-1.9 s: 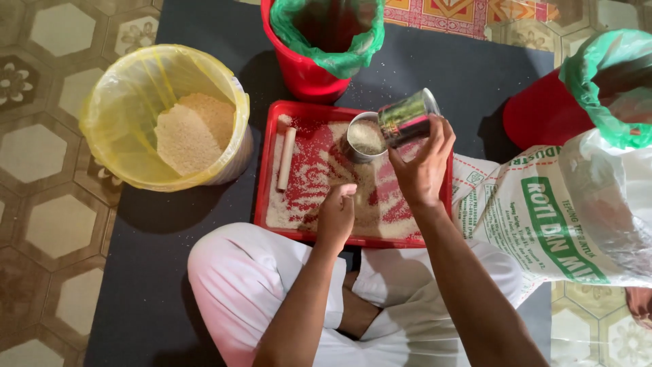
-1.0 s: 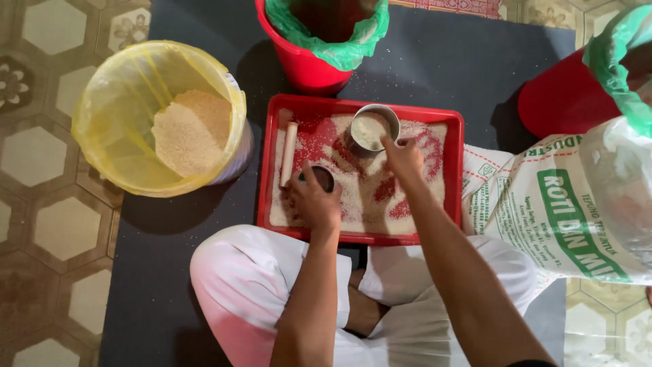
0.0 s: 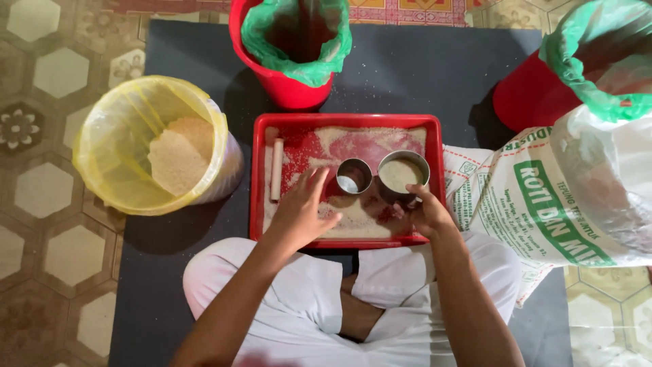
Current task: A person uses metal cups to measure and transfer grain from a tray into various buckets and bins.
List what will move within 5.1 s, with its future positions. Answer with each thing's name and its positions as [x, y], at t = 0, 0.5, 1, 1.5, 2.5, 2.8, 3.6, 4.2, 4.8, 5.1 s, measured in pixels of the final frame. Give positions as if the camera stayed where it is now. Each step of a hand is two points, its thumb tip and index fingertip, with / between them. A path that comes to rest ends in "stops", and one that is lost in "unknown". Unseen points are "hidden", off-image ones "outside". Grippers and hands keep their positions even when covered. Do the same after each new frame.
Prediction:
large steel measuring cup: [402, 176] [409, 164] [411, 152] [413, 144] [415, 139] [410, 138] [409, 139] [409, 135] [413, 130] [415, 129]
pale cylindrical leveling stick: [277, 169] [277, 169] [277, 169] [277, 169] [277, 169] [275, 165] [285, 173] [290, 175] stops
left hand: [337, 216]/[325, 169] [310, 203]/[294, 188] [305, 200]/[289, 191] [304, 201]/[289, 193] [306, 200]/[287, 193] [276, 184]/[270, 180] [289, 186]/[278, 187] [292, 189]/[281, 192] stops
right hand: [408, 184]/[406, 191] [408, 181]/[423, 171] [402, 174]/[461, 148] [408, 170]/[468, 135] [406, 171]/[471, 129] [402, 171]/[465, 129] [400, 174]/[463, 132] [397, 169]/[466, 127] [399, 166]/[471, 123] [400, 167]/[473, 123]

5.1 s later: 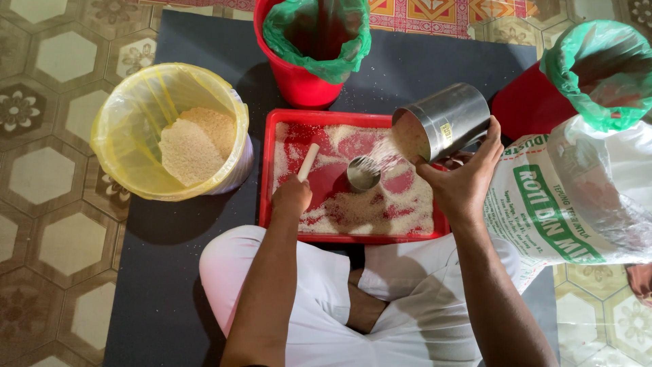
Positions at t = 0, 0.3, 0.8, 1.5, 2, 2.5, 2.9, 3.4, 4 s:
right hand: [421, 160]/[493, 120] [420, 160]/[494, 119] [420, 160]/[494, 117] [423, 160]/[499, 115] [425, 159]/[501, 114] stops

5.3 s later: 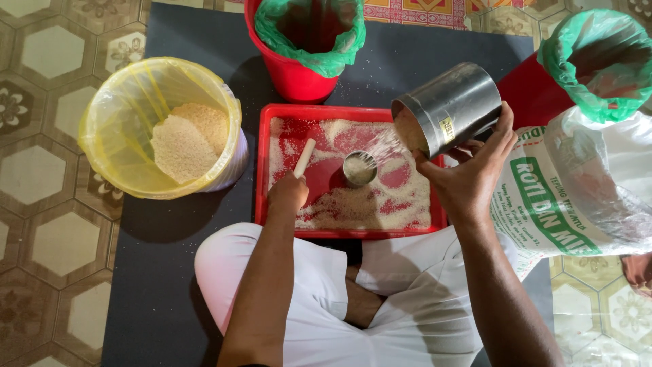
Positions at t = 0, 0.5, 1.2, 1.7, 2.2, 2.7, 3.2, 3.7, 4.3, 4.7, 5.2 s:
large steel measuring cup: [446, 109] [447, 108] [444, 107] [445, 105] [446, 104] [445, 103] [445, 103] [445, 103] [440, 106] [438, 108] [431, 113]
right hand: [421, 153]/[508, 102] [420, 153]/[510, 103] [415, 153]/[504, 100] [416, 152]/[507, 98] [415, 148]/[509, 96] [414, 148]/[509, 97] [412, 148]/[507, 97] [411, 148]/[507, 97] [408, 151]/[500, 98] [407, 151]/[499, 99] [407, 156]/[491, 104]

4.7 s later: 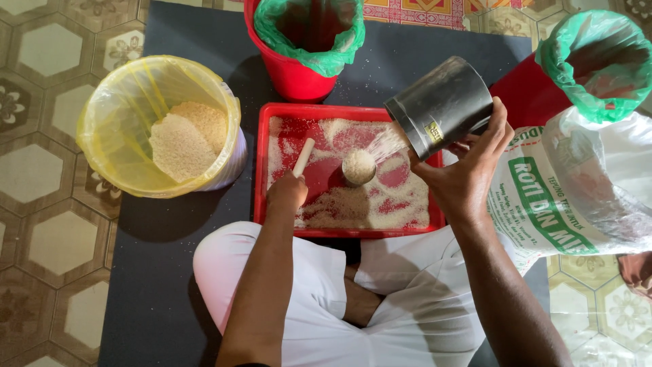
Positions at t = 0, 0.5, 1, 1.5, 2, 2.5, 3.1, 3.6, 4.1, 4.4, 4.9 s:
large steel measuring cup: [439, 107] [432, 112] [415, 128] [429, 165] [426, 156] [426, 153] [422, 154] [424, 153] [422, 153] [416, 145] [415, 133]
pale cylindrical leveling stick: [302, 164] [302, 164] [310, 162] [346, 146] [356, 174] [352, 171] [332, 154] [368, 185] [325, 157] [337, 153] [320, 149]
left hand: [301, 177]/[292, 181] [301, 179]/[292, 182] [310, 177]/[300, 177] [339, 168]/[334, 149] [343, 189]/[345, 172] [333, 194]/[346, 169] [333, 175]/[328, 155] [353, 202]/[369, 181] [327, 176]/[316, 154] [367, 187]/[341, 145] [368, 185]/[348, 148]
right hand: [408, 150]/[501, 99] [408, 155]/[492, 103] [403, 168]/[465, 121] [427, 173]/[450, 169] [426, 166]/[440, 165] [424, 165]/[438, 165] [419, 164]/[436, 170] [420, 163]/[434, 167] [418, 161]/[429, 166] [413, 155]/[430, 161] [425, 144]/[417, 151]

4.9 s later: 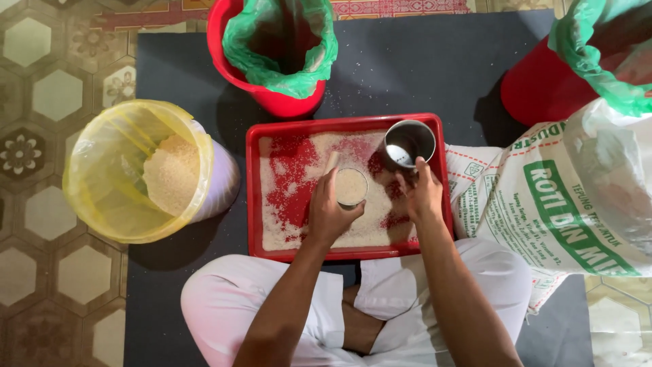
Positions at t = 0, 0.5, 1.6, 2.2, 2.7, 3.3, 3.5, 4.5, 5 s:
small steel measuring cup: [349, 188] [301, 184] [146, 171] [141, 173] [138, 172] [138, 172] [136, 172] [138, 167] [139, 167]
large steel measuring cup: [407, 146] [390, 144] stops
left hand: [363, 205]/[338, 168] [330, 197]/[277, 156] [123, 168]/[122, 162] [107, 168]/[122, 163] [97, 155]/[116, 158] [96, 154]/[119, 155] [95, 156]/[117, 156] [91, 153]/[117, 152] [88, 152]/[118, 152]
right hand: [422, 156]/[418, 161] [428, 201]/[428, 192] [375, 233]/[378, 212] [375, 214]/[380, 197] [373, 210]/[377, 196] stops

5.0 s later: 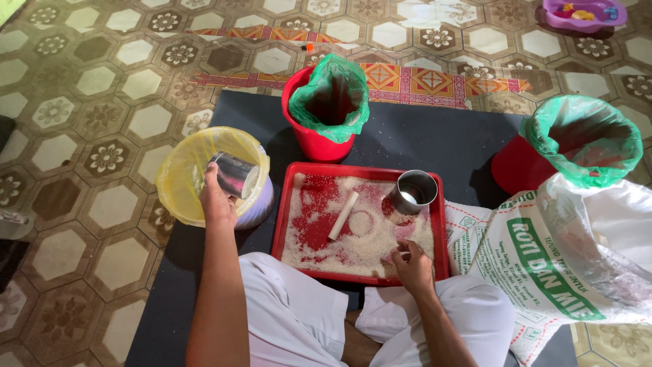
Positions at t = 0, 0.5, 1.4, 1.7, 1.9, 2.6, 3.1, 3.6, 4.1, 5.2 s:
left hand: [211, 156]/[217, 168] [208, 156]/[216, 168] [205, 156]/[214, 169] [205, 156]/[214, 169] [203, 157]/[212, 169] [200, 158]/[213, 169] [198, 159]/[212, 168] [195, 162]/[210, 168] [194, 163]/[209, 167] [188, 164]/[202, 166]

